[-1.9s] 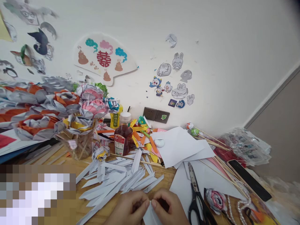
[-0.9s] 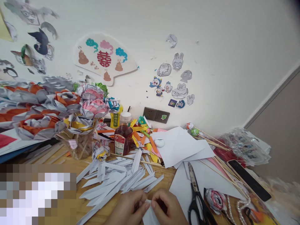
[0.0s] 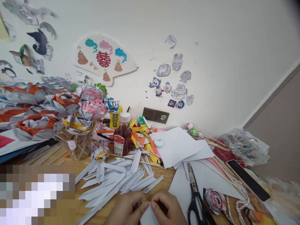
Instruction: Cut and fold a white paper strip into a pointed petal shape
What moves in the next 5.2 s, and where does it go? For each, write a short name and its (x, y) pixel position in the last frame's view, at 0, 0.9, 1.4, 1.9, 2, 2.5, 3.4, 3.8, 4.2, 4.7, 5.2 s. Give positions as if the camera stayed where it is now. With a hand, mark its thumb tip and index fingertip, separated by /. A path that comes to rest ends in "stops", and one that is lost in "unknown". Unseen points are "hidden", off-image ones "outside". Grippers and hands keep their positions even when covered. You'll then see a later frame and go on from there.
folded white paper piece: (149, 217) (149, 191) (150, 193) (150, 198) (151, 198) (152, 202) (149, 206) (151, 202) (150, 203) (149, 211) (150, 205)
left hand: (151, 202)/(141, 217) (144, 182)/(143, 181) (145, 183)/(142, 187) (148, 187)/(144, 192) (148, 189)/(146, 193) (151, 193)/(149, 197) (151, 198)/(149, 205) (152, 192)/(149, 204) (152, 192)/(148, 204) (150, 200)/(148, 212) (151, 196)/(146, 205)
right hand: (153, 202)/(151, 210) (159, 188)/(154, 190) (161, 187)/(157, 186) (161, 189)/(157, 191) (163, 188)/(158, 186) (157, 193)/(154, 191) (155, 196)/(150, 199) (156, 194)/(152, 194) (156, 194)/(153, 195) (152, 200)/(149, 203) (155, 194)/(152, 194)

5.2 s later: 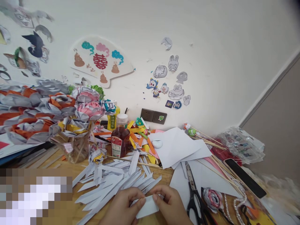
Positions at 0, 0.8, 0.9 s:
left hand: (149, 197)/(145, 207) (147, 190)/(147, 198) (146, 190)/(147, 194)
right hand: (153, 195)/(150, 195) (160, 187)/(158, 185) (160, 188)/(158, 186)

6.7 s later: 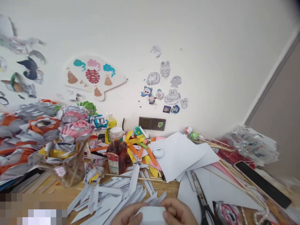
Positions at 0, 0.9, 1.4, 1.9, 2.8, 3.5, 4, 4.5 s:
folded white paper piece: hidden (153, 220) (153, 220) (152, 224) outside outside outside outside

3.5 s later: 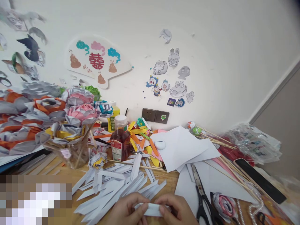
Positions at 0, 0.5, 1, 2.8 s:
folded white paper piece: (153, 209) (153, 219) (153, 210) (154, 207)
right hand: (159, 207)/(154, 208) (156, 215)/outside (160, 204)/(155, 208) (158, 207)/(151, 204)

